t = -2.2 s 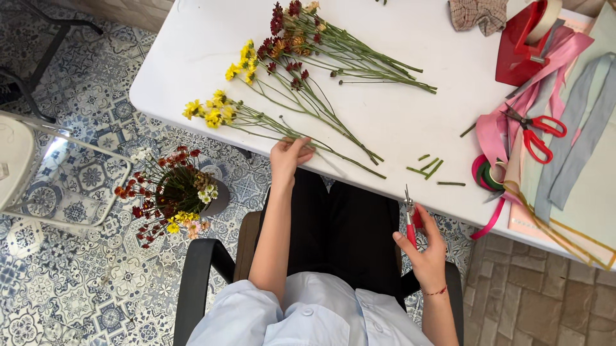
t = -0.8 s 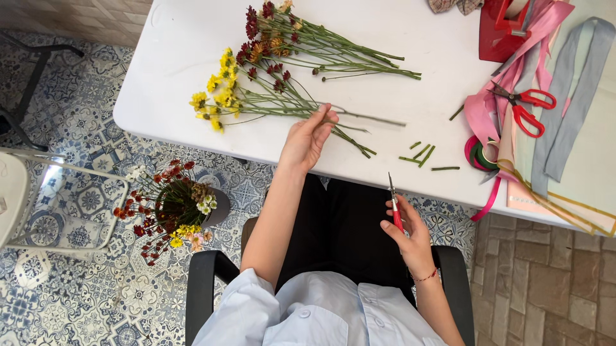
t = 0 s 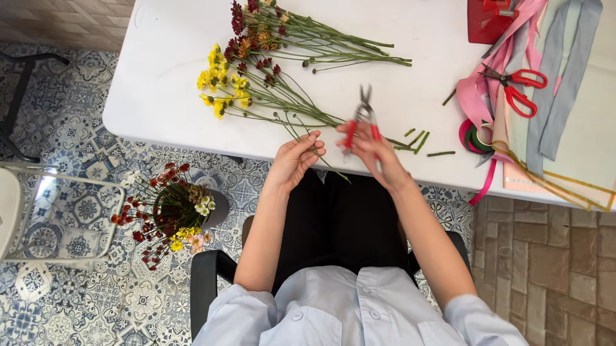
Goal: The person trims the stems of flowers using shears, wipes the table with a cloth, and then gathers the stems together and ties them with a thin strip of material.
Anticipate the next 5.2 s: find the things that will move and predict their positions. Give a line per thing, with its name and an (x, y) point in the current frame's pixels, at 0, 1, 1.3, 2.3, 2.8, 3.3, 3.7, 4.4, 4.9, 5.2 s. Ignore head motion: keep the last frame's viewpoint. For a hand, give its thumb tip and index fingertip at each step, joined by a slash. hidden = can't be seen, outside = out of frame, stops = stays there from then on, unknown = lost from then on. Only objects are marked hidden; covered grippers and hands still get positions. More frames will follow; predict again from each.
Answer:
red-handled pruning shears: (364, 123) (424, 158) (425, 185) (425, 193) (424, 193) (425, 187) (434, 186) (443, 188) (430, 188) (429, 190)
thin green stem with buds: (306, 142) (310, 127) (352, 131) (362, 137) (361, 137) (368, 134) (365, 129) (325, 56) hidden hidden
left hand: (313, 137)/(318, 134) (336, 126)/(333, 123) (384, 139)/(380, 135) (387, 144)/(383, 142) (386, 144)/(383, 141) (391, 139)/(389, 137) (388, 132)/(385, 128) (329, 41)/(333, 62) (316, 126)/(326, 139) (310, 113)/(317, 121)
right hand: (361, 145)/(347, 123) (407, 177)/(413, 158) (412, 194)/(416, 184) (418, 201)/(414, 196) (417, 199)/(414, 195) (420, 191)/(416, 190) (429, 192)/(422, 186) (436, 202)/(428, 185) (424, 204)/(416, 185) (422, 210)/(417, 187)

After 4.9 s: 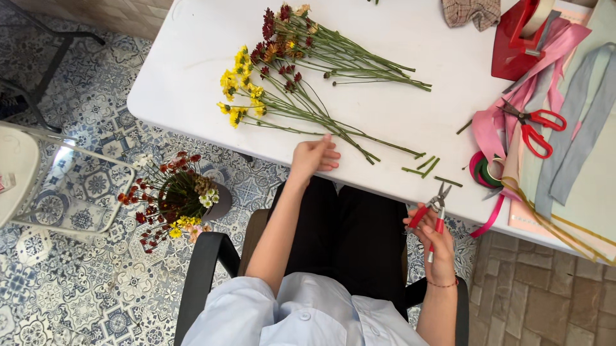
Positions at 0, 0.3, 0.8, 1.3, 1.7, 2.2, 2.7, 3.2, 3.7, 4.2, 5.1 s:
red-handled pruning shears: (433, 210) (432, 212) (428, 214) (418, 211) (431, 219) (431, 212) (428, 210) (430, 212) (436, 214) (429, 215) (406, 211)
yellow flower stem: (313, 117) (314, 111) (300, 113) (298, 109) (322, 131) (328, 141) (327, 140) (325, 138) (318, 83) (327, 55) hidden
left hand: (329, 134)/(336, 148) (325, 120)/(331, 129) (317, 108)/(314, 111) (350, 124)/(338, 119) (366, 144)/(357, 142) (368, 151)/(359, 150) (367, 150)/(359, 149) (364, 150)/(354, 149) (360, 90)/(349, 87) (358, 58)/(357, 73) (322, 110)/(314, 138)
right hand: (425, 226)/(420, 206) (422, 231)/(420, 208) (417, 233)/(417, 208) (405, 223)/(411, 205) (419, 223)/(423, 211) (420, 215)/(420, 209) (418, 211)/(419, 209) (419, 214)/(419, 210) (426, 221)/(424, 211) (420, 224)/(418, 210) (398, 222)/(395, 204)

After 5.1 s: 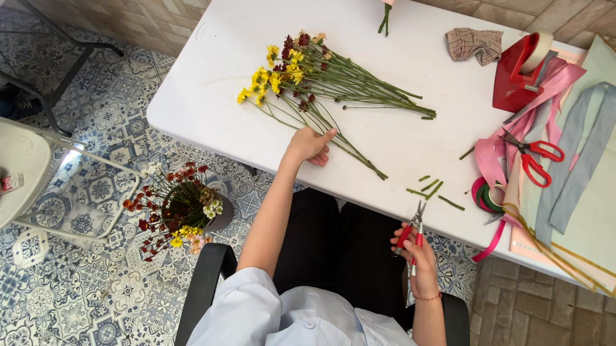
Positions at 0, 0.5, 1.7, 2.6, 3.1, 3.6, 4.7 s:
red-handled pruning shears: (413, 231) (407, 228) (413, 234) (426, 234) stops
yellow flower stem: (300, 125) (300, 122) (282, 112) (338, 163) (339, 164) (336, 161) (334, 85)
left hand: (337, 129)/(327, 155) (326, 131)/(325, 138) (336, 134)/(334, 134) (386, 180)/(384, 180) (387, 180)/(384, 181) (385, 179)/(382, 179) (385, 83)/(381, 94)
right hand: (405, 241)/(402, 224) (400, 242)/(397, 224) (400, 246)/(405, 226) (415, 238)/(417, 232) (418, 235)/(416, 233) (420, 234)/(417, 234) (422, 243)/(417, 231)

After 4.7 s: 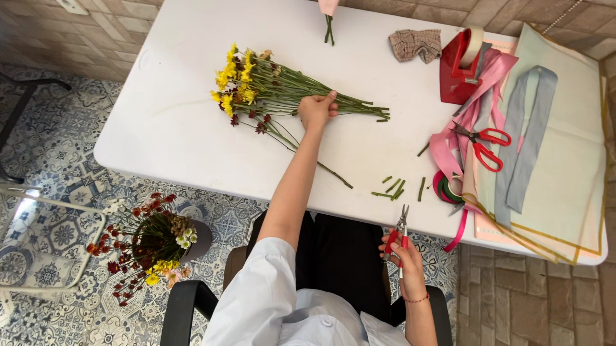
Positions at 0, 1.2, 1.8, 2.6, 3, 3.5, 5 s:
red-handled pruning shears: (399, 234) (386, 236) (381, 240) (390, 237) (389, 237) (389, 236) (462, 137)
dark red flower stem: (287, 140) (269, 149) (238, 147) (307, 186) (307, 187) (306, 187) (289, 184)
left hand: (337, 91)/(335, 101) (281, 146)/(281, 146) (262, 155)/(258, 153) (336, 186)/(330, 189) (338, 190)/(332, 193) (338, 189)/(332, 192) (324, 187)/(317, 189)
right hand: (393, 243)/(388, 231) (381, 250)/(376, 233) (373, 255)/(371, 236) (380, 244)/(383, 233) (381, 239)/(381, 235) (382, 238)/(380, 239) (449, 149)/(480, 129)

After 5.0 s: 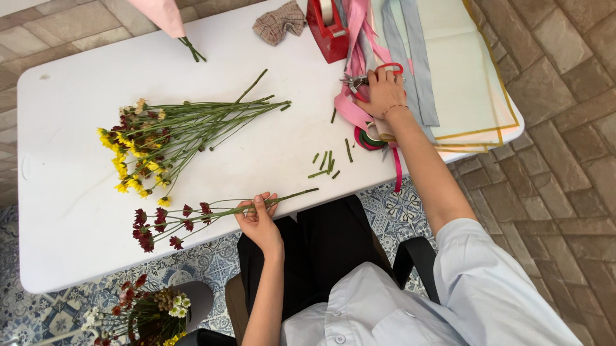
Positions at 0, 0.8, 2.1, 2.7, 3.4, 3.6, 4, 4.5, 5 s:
bunch of mixed flowers: (178, 133) (178, 132) (176, 131) (85, 138) (120, 156) stops
dark red flower stem: (221, 212) (192, 143) hidden hidden hidden hidden hidden hidden hidden
left hand: (256, 198)/(250, 202) (222, 129)/(213, 130) (221, 119)/(219, 118) (148, 178)/(137, 168) (142, 195)/(139, 198) (134, 202)/(123, 199) (160, 224)/(147, 213) (236, 210)/(235, 199) (267, 213)/(269, 203)
right hand: (354, 103)/(369, 72) (252, 131)/(251, 129) (232, 122)/(227, 112) (156, 193)/(150, 169) (155, 202)/(156, 183) (168, 193)/(164, 182) (283, 135)/(276, 129) (327, 141)/(321, 137) (331, 144)/(321, 135)

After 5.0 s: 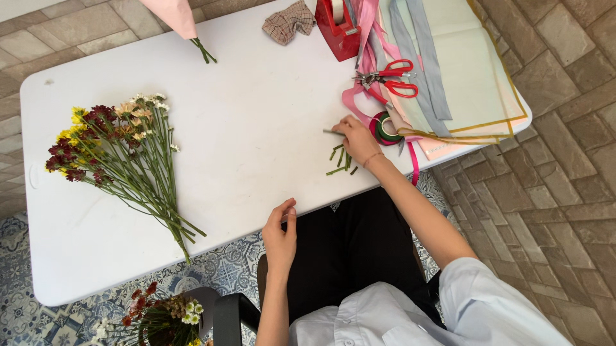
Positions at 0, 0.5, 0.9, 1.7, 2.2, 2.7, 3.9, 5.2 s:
brown checked cloth: (289, 22) (289, 22) (289, 22) (285, 31) (307, 124) (351, 149) (303, 59) (367, 152)
left hand: (291, 210)/(293, 200) (291, 215)/(291, 206) (280, 226)/(281, 217) (233, 252)/(234, 246) (250, 244)/(253, 236) (277, 257)/(279, 249) (274, 251)/(277, 242) (288, 253)/(290, 245)
right hand: (345, 139)/(335, 131) (320, 169)/(323, 156) (329, 153)/(332, 150) (288, 36)/(274, 27) (318, 128)/(296, 131) (365, 153)/(351, 164) (319, 62)/(305, 50) (376, 162)/(372, 168)

